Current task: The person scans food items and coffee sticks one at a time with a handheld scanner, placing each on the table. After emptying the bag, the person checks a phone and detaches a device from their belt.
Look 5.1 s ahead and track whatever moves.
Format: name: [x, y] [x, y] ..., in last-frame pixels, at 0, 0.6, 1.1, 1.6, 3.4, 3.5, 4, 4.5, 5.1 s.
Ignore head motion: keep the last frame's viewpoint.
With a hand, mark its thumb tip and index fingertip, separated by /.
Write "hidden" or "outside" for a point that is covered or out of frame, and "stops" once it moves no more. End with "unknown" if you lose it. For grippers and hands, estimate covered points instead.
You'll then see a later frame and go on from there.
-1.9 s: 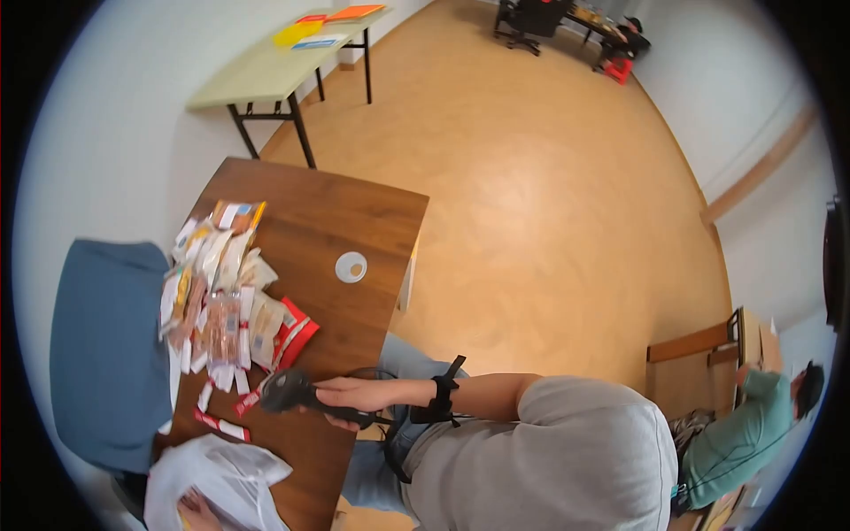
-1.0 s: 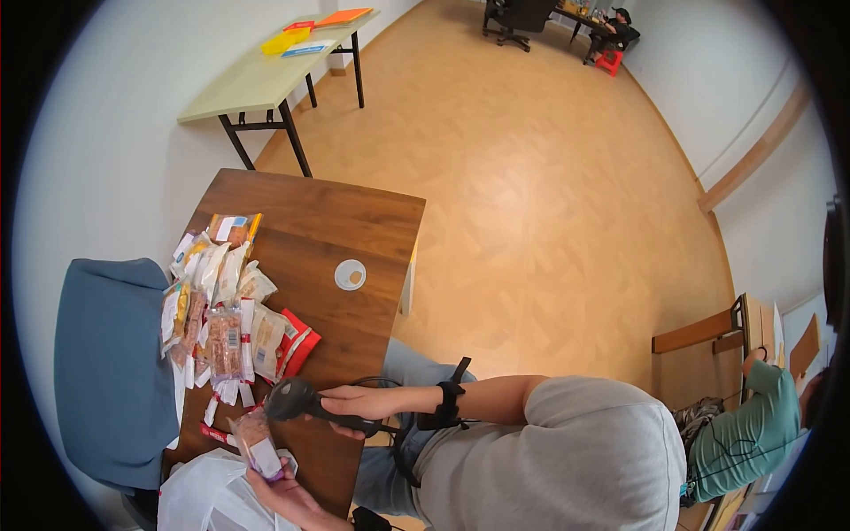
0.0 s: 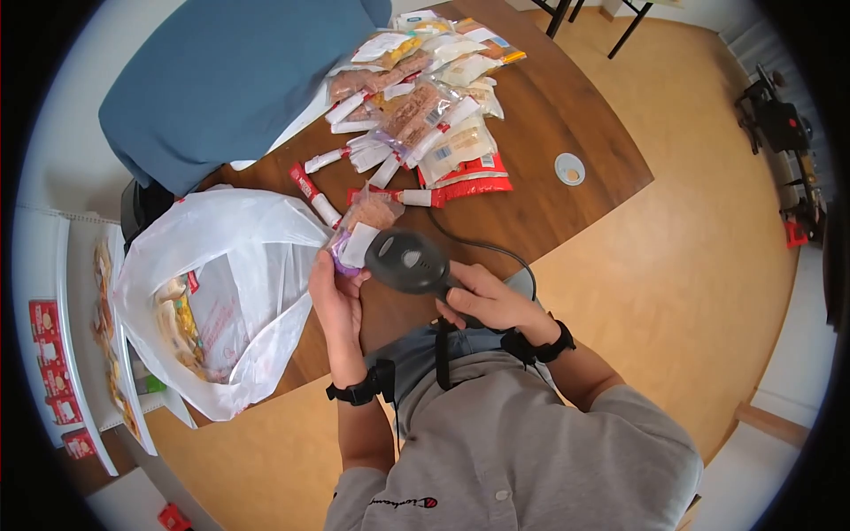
black handheld barcode scanner: [422, 272] [453, 234] [456, 230] [458, 224] hidden [463, 226] [450, 243] [442, 240] [448, 237]
purple-edged snack packet: [363, 232] [352, 144] [515, 173] stops
red coffee stick: [193, 281] [193, 281] [193, 281] [191, 279] [225, 351] [203, 352] [340, 222] [362, 227] [332, 203]
left hand: [317, 253]/[339, 238] [300, 159]/[336, 144] [289, 266]/[292, 254] [179, 280]/[164, 279] [234, 357]/[232, 366] [205, 367]/[206, 374] [319, 251]/[318, 245] [343, 250]/[340, 246] [326, 228]/[315, 222]
right hand: [448, 294]/[420, 281] [489, 236]/[434, 247] [489, 229]/[431, 244] [495, 218]/[436, 234] unknown

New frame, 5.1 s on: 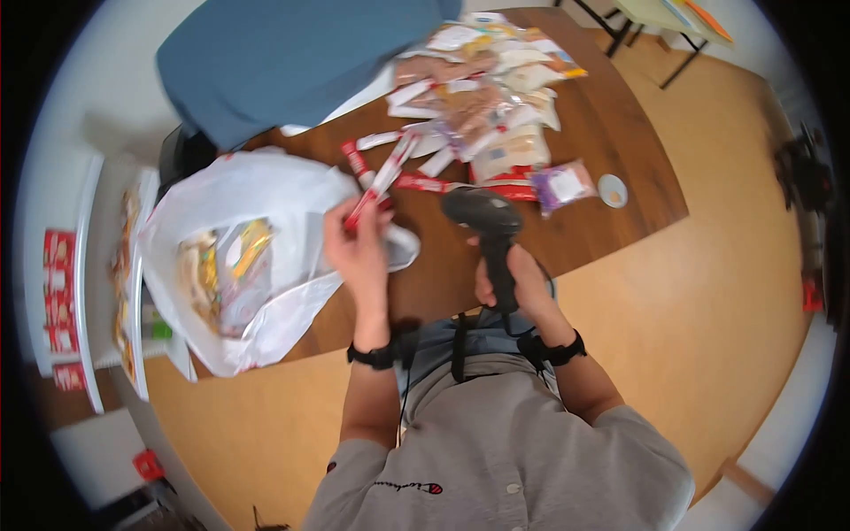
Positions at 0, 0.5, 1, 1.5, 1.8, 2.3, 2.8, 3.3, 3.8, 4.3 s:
red coffee stick: [381, 182] [415, 150] stops
yellow cake in clear wrapper: [247, 248] [247, 248] [248, 244] [347, 222] [400, 195] [394, 205] [369, 129] stops
pale sandwich bread packet: [193, 272] [193, 272] [193, 272] [193, 272] [193, 272] [193, 272] [193, 272] [189, 275] [198, 270] [397, 186]
left hand: [374, 205]/[364, 197] [260, 252]/[253, 246] [247, 267]/[229, 246] [313, 248]/[346, 231] [357, 214]/[387, 208] [348, 220]/[381, 213] [351, 191]/[340, 171] [199, 283]/[175, 279] [215, 290]/[184, 276] [399, 216]/[369, 176]
right hand: [519, 245]/[474, 242] [520, 241]/[469, 239] [524, 242]/[474, 239] [523, 247]/[473, 242] [521, 262]/[472, 252] [514, 250]/[468, 248] [520, 250]/[469, 244] [519, 245]/[469, 241] [520, 247]/[471, 241] [518, 259]/[470, 247]

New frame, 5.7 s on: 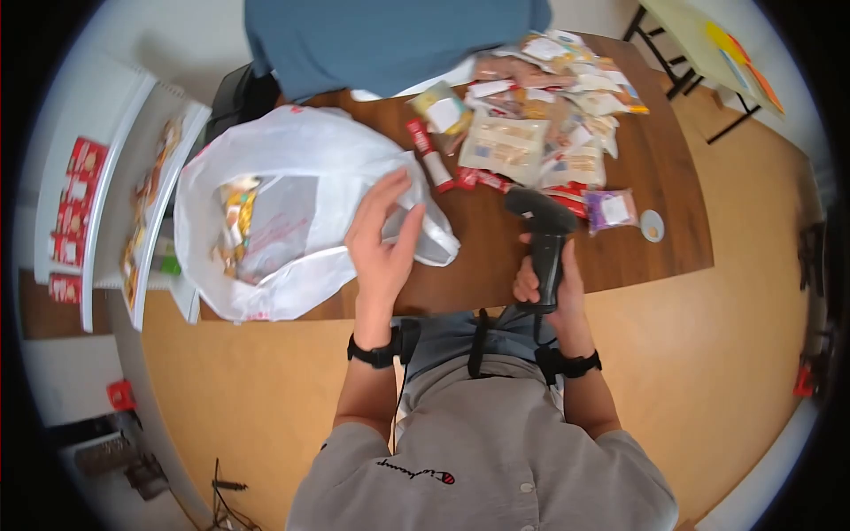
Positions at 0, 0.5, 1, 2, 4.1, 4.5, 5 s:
black handheld barcode scanner: [546, 231] [545, 230] [546, 238] [522, 270] [548, 246] stops
clear packet of orange snacks: [228, 252] [224, 253] [210, 259] [451, 223] [507, 109] stops
yellow snack packet with teal label: [239, 212] [239, 212] [239, 212] [239, 212] [237, 212] [241, 223] [375, 198]
left hand: [415, 206]/[398, 178] [240, 255]/[212, 246] [222, 257]/[206, 247] [437, 239]/[440, 223] [242, 237]/[218, 227] [234, 241]/[220, 234] [359, 236]/[332, 220]
right hand: [575, 239]/[524, 235] [574, 238]/[522, 235] [574, 241]/[523, 238] [545, 282]/[505, 277] [578, 251]/[529, 245] stops

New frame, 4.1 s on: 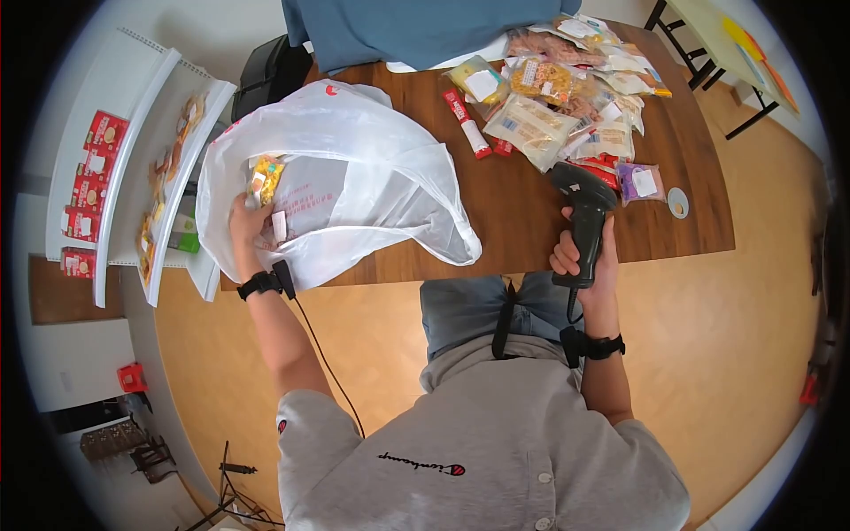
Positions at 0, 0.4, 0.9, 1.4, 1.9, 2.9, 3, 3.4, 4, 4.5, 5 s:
black handheld barcode scanner: [586, 210] [587, 211] [585, 210] [564, 215] [577, 213] [581, 206] [583, 206] [581, 205] [557, 215] [570, 212] [572, 210]
yellow snack packet with teal label: [264, 181] [269, 190] [415, 159] [481, 178] [483, 134] [596, 85] stops
red coffee stick with white labels: [279, 227] [279, 227] [279, 227] [279, 227] [279, 227] [277, 224] [275, 226] [311, 168] [484, 176] [460, 116] [534, 74]
left hand: [269, 205]/[243, 196] [261, 206]/[246, 201] [401, 191]/[373, 175] [477, 198]/[464, 167] [486, 152]/[461, 104] [282, 235]/[268, 233] [284, 239]/[267, 235] [281, 162]/[276, 162] [461, 176]/[459, 172] [436, 136]/[435, 125] [492, 121]/[488, 111]
right hand: [614, 217]/[567, 208] [614, 218]/[568, 208] [612, 220]/[562, 211] [589, 230]/[546, 226] [607, 223]/[557, 218] [612, 215]/[560, 207] [612, 216]/[561, 208] [610, 215]/[560, 208] [576, 234]/[543, 224] [592, 227]/[553, 219] [595, 227]/[555, 218]

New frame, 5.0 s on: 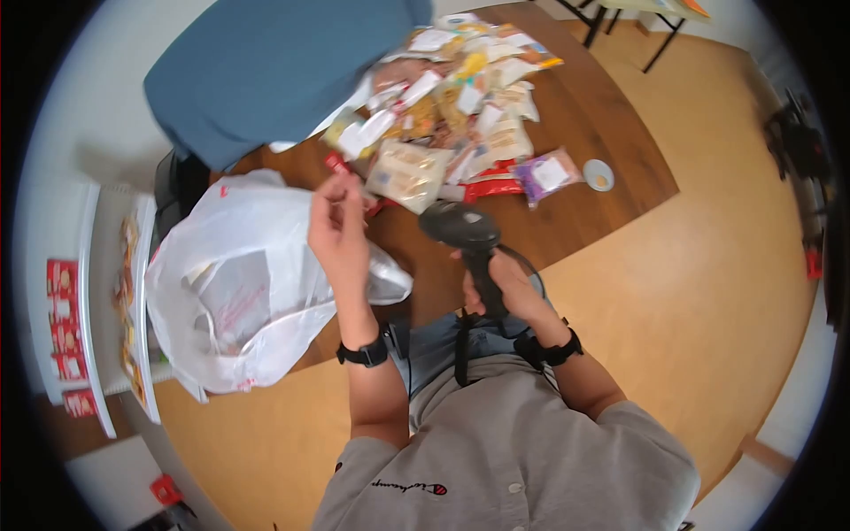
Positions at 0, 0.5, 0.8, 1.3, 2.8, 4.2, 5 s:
black handheld barcode scanner: [469, 243] [467, 243] [468, 241] [468, 243] [472, 242] [458, 239] [448, 261]
pale sandwich bread packet with white label: [172, 307] [172, 307] [172, 307] [183, 269] [364, 225] [350, 149] [365, 238]
left hand: [356, 190]/[352, 179] [205, 288]/[203, 281] [192, 232]/[184, 213] [207, 250]/[186, 244] [369, 244]/[330, 220] [342, 190]/[291, 167] [372, 261]/[327, 232]
right hand: [496, 254]/[457, 255] [497, 250]/[452, 253] [497, 249]/[455, 251] [496, 249]/[454, 252] [498, 256]/[458, 251] [487, 252]/[441, 255] [470, 286]/[436, 275]

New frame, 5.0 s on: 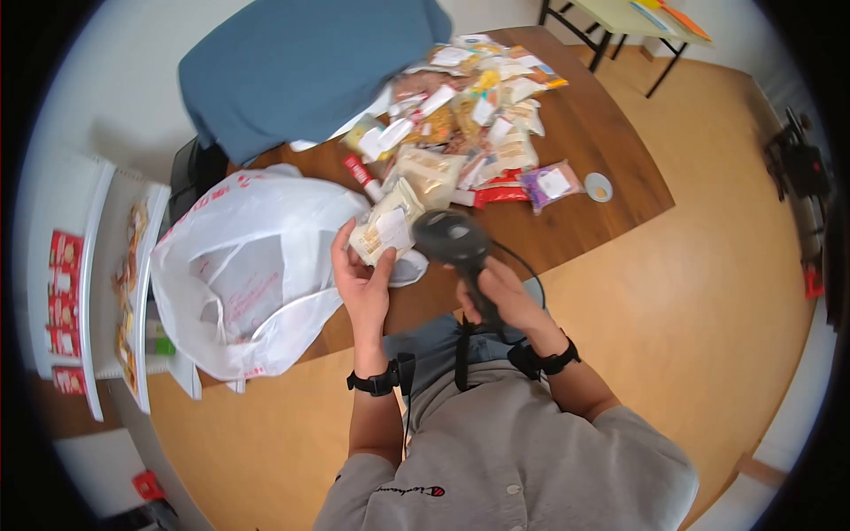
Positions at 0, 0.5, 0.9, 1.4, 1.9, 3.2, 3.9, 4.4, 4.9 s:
black handheld barcode scanner: [460, 252] [478, 239] [485, 241] [487, 236] [476, 248] [466, 245] [473, 240] [470, 244] [447, 261]
pale sandwich bread packet: [428, 174] [428, 174] [424, 178] [428, 180] [395, 198] [236, 275] stops
red coffee stick with white labels: [416, 117] [416, 117] [416, 117] [416, 117] [416, 117] [416, 117] [383, 170] [382, 182] [411, 200]
pale sandwich bread packet with white label: [386, 223] [222, 290] [216, 293] stops
left hand: [386, 253]/[346, 223] [224, 294]/[198, 288] [411, 196]/[388, 171] [443, 204]/[412, 160] [365, 202]/[371, 191] [369, 209]/[366, 193] [376, 206]/[363, 194] [384, 220]/[389, 208] [380, 238]/[381, 222]
right hand: [480, 275]/[448, 267] [500, 248]/[465, 248] [507, 253]/[471, 249] [514, 246]/[472, 245] [503, 267]/[465, 262] [489, 258]/[456, 255] [495, 252]/[460, 251] [494, 261]/[459, 256] [474, 283]/[443, 273]

